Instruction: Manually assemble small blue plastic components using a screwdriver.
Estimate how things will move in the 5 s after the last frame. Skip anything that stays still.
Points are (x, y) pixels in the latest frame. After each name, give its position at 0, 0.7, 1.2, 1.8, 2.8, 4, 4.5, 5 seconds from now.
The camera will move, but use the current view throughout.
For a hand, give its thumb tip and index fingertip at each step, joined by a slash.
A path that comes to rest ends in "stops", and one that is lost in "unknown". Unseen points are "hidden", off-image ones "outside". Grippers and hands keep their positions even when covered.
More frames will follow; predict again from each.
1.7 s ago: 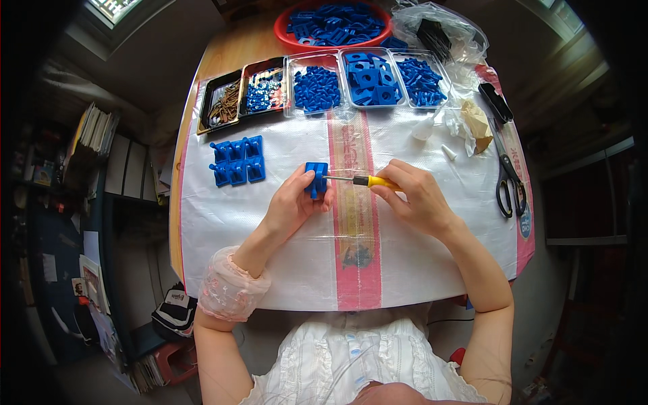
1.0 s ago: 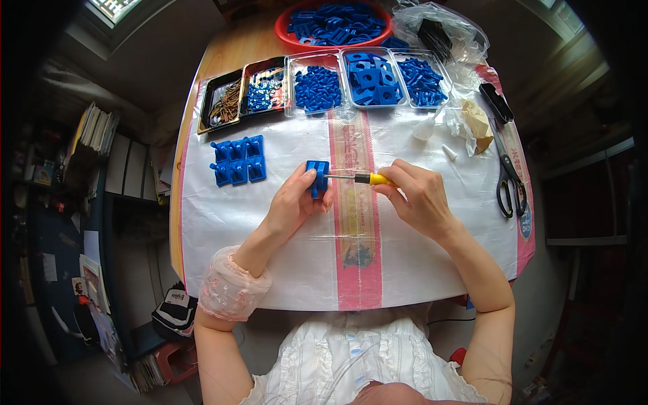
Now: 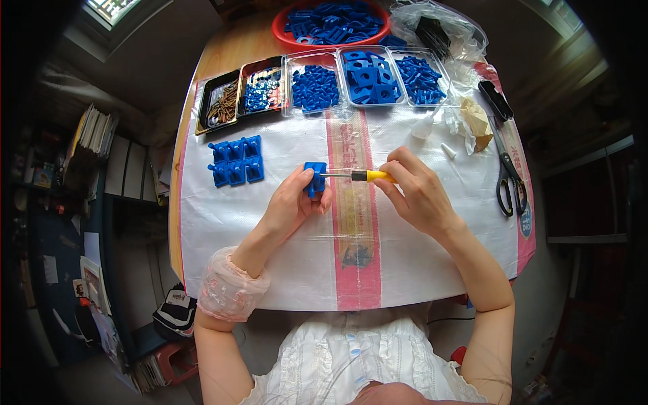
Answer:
right hand: (376, 183)/(388, 177) (377, 183)/(386, 176) (376, 185)/(387, 177) (375, 185)/(382, 176) (374, 185)/(382, 175) (372, 189)/(383, 179) (372, 190)/(386, 186) (371, 196)/(383, 184)

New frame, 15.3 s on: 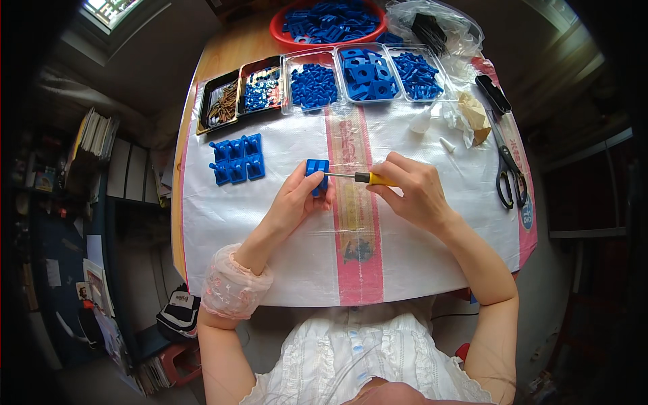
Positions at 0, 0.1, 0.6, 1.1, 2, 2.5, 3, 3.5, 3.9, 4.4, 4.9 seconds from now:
left hand: (318, 170)/(327, 172) (319, 171)/(328, 173) (308, 165)/(326, 174) (309, 164)/(327, 173) (308, 162)/(324, 172) (311, 163)/(327, 171) (299, 159)/(332, 154) (304, 159)/(332, 154) (305, 160)/(334, 158) stops

